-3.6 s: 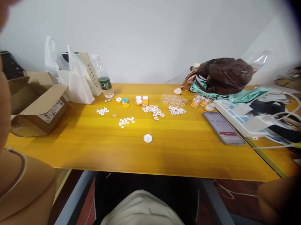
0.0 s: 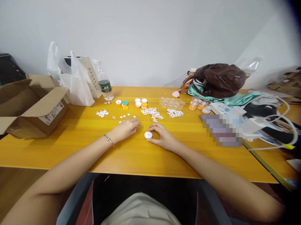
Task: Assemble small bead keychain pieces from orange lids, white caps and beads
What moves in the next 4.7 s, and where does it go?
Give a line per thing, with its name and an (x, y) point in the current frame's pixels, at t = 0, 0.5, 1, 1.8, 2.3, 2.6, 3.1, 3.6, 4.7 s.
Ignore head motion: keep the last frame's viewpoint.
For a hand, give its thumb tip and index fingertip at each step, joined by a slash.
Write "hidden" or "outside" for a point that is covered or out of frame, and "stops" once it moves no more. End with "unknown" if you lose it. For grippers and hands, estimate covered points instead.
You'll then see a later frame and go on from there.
white round cap: (148, 135) (148, 136) (148, 135) (148, 135) (148, 130) (145, 129) (146, 134) (145, 135) (144, 131)
left hand: (137, 127)/(140, 127) (145, 136)/(149, 136) (144, 137)/(147, 135) (145, 139)/(148, 138) (147, 129)/(147, 129) (145, 129)/(147, 127) (144, 135)/(141, 134) (142, 135)/(145, 134) (145, 128)/(143, 120)
right hand: (148, 139)/(149, 133) (148, 140)/(147, 133) (149, 140)/(147, 132) (148, 140)/(148, 132) (148, 134)/(151, 128) (146, 130)/(149, 125) (146, 134)/(145, 131) (146, 135)/(145, 132) (146, 132)/(147, 128)

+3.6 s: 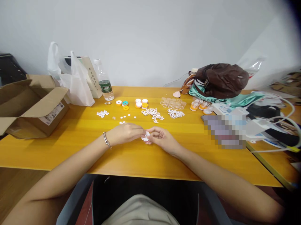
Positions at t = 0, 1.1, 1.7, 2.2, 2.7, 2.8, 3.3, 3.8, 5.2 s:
white round cap: (146, 136) (145, 132) (144, 135) (144, 131) (143, 133) (144, 132) (147, 128) (148, 128) (152, 126)
orange round lid: (145, 105) (145, 105) (145, 105) (145, 105) (145, 105) (145, 105) (145, 105) (146, 104) (148, 127)
left hand: (142, 136)/(146, 135) (145, 129)/(144, 121) (144, 134)/(143, 125) (144, 127)/(143, 121) (144, 130)/(143, 122) (144, 130)/(143, 123) (145, 107)/(142, 104) (149, 106)/(145, 103) (148, 134)/(149, 123)
right hand: (147, 136)/(146, 134) (147, 134)/(147, 129) (143, 137)/(145, 136) (146, 134)/(145, 131) (148, 134)/(144, 132) (147, 133)/(144, 132) (151, 130)/(149, 129) (152, 130)/(149, 129) (154, 131)/(151, 128)

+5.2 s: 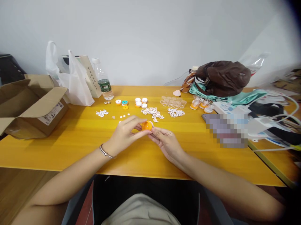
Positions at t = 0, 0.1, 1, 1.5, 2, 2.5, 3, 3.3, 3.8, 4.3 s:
white round cap: (151, 125) (151, 125) (151, 127) (151, 128) (150, 128) (151, 128) (151, 128) (152, 128) (151, 130) (147, 133)
left hand: (148, 133)/(148, 122) (148, 133)/(148, 122) (146, 134)/(151, 124) (145, 133)/(152, 124) (146, 134)/(150, 125) (148, 135)/(150, 126) (145, 134)/(150, 127) (145, 133)/(151, 125) (146, 135)/(151, 127) (148, 137)/(146, 130)

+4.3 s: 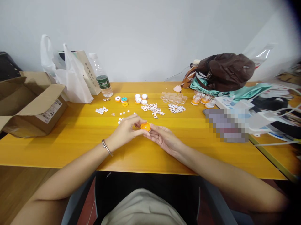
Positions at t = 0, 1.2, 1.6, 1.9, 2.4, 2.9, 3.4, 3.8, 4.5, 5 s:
white round cap: (147, 129) (149, 129) (149, 129) (149, 128) (150, 132) (149, 134) (145, 139) (144, 139) (143, 139) (145, 137)
orange round lid: (145, 127) (148, 125) (149, 125) (150, 124) (151, 126) (149, 128) (144, 135) (143, 135) (143, 136) (143, 133)
left hand: (149, 133)/(147, 126) (145, 127)/(147, 126) (146, 125)/(147, 126) (147, 123)/(146, 125) (145, 128)/(148, 126) (144, 133)/(147, 132) (139, 138)/(151, 132) (139, 138)/(150, 132) (138, 137)/(151, 133) (139, 136)/(149, 130)
right hand: (152, 124)/(147, 128) (150, 132)/(147, 124) (150, 130)/(149, 127) (151, 130)/(151, 127) (150, 135)/(151, 127) (149, 138)/(150, 128) (145, 142)/(144, 133) stops

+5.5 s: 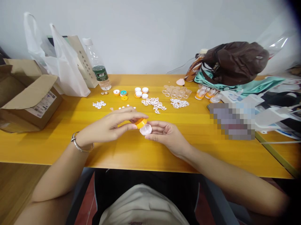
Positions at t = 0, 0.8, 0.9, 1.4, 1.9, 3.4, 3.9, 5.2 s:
white round cap: (146, 129) (149, 125) (148, 125) (147, 130) (148, 131) (148, 130) (147, 126) (151, 123)
orange round lid: (141, 122) (136, 131) (136, 132) (136, 132) (136, 132) (136, 132) (136, 132) (142, 120)
left hand: (137, 127)/(148, 119) (138, 134)/(143, 128) (141, 127)/(145, 122) (144, 133)/(146, 129) (140, 133)/(147, 130) (137, 134)/(146, 132) (145, 124)/(147, 122) (140, 124)/(145, 115)
right hand: (147, 137)/(146, 126) (150, 133)/(149, 120) (149, 133)/(148, 120) (147, 135)/(145, 125) (148, 134)/(145, 125) (151, 134)/(146, 124) (147, 133)/(149, 121) (151, 131)/(153, 118)

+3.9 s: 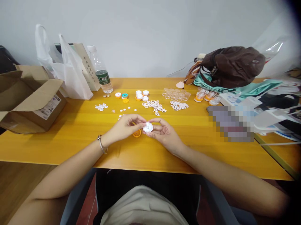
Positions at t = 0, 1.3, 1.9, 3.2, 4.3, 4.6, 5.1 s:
orange round lid: (136, 133) (142, 122) (141, 117) (147, 125) (136, 133) stops
left hand: (145, 125)/(147, 124) (140, 125)/(145, 117) (137, 119)/(143, 110) (150, 129)/(146, 125) (144, 126)/(144, 121) (147, 129)/(148, 129) (147, 130)/(148, 131)

